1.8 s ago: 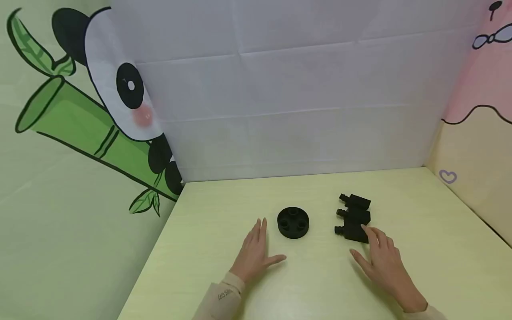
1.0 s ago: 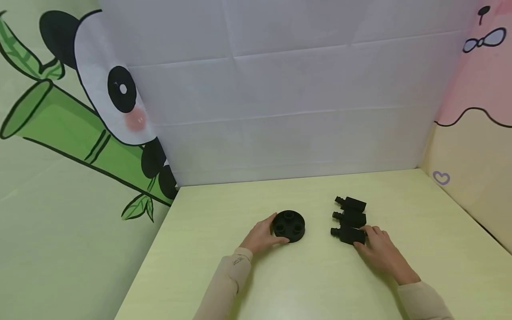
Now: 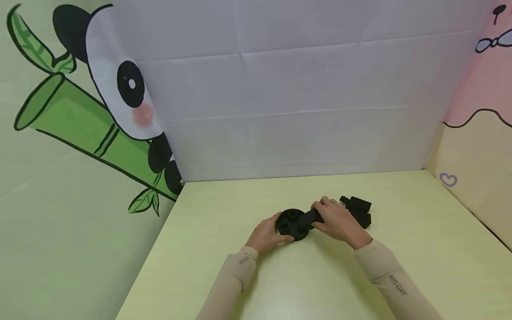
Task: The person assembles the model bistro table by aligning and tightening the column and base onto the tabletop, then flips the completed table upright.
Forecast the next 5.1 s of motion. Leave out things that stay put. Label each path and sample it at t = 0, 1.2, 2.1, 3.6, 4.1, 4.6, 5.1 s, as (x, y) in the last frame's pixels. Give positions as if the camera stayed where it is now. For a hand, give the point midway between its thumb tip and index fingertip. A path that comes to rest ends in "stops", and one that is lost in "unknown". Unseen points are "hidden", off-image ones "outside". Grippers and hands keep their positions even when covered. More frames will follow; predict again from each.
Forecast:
right hand: (306, 218) (298, 218) (294, 218) (293, 212) (295, 212) (294, 209) (296, 208)

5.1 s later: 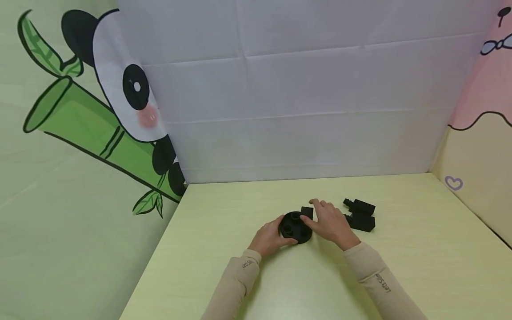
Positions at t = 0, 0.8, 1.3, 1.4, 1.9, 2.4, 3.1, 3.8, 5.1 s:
black square leg with threaded tip: (361, 222) (361, 222) (361, 222) (361, 222) (361, 222) (361, 222) (358, 220) (351, 211) (296, 204)
right hand: (299, 211) (301, 213) (304, 219) (304, 219) (304, 221) (305, 221) (357, 222) (345, 211) (287, 198)

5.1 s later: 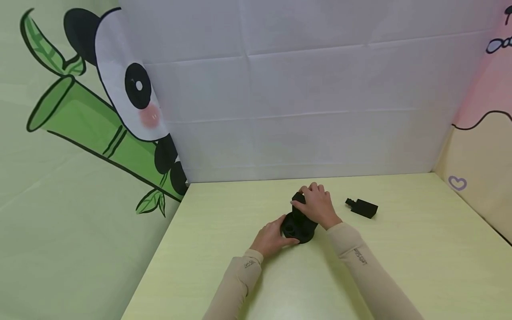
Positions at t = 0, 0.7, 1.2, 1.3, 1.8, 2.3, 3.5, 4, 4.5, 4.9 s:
right hand: (289, 198) (284, 199) (285, 197) (286, 198) (291, 196) (294, 199) (296, 205) (295, 207) (292, 207) (289, 208)

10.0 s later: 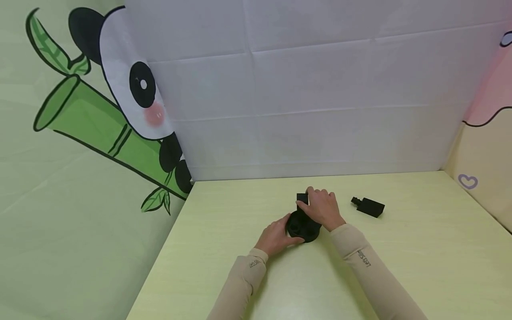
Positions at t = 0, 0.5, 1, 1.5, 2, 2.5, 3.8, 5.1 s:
black square leg with threaded tip: (370, 207) (370, 207) (369, 206) (359, 201) (309, 207) (298, 214) stops
right hand: (295, 198) (329, 191) (371, 213) (356, 202) (301, 202) (290, 213) (284, 211) (290, 213)

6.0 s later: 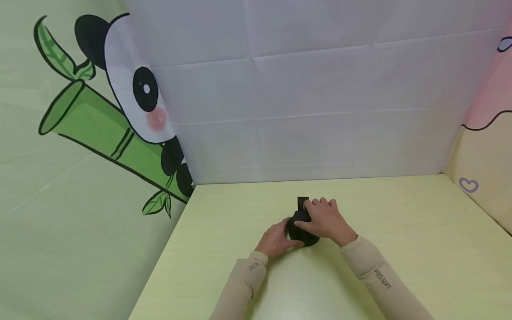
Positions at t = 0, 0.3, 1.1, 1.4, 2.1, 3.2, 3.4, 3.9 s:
right hand: (295, 218) (295, 220) (293, 223) (290, 224) (289, 226) (283, 220) stops

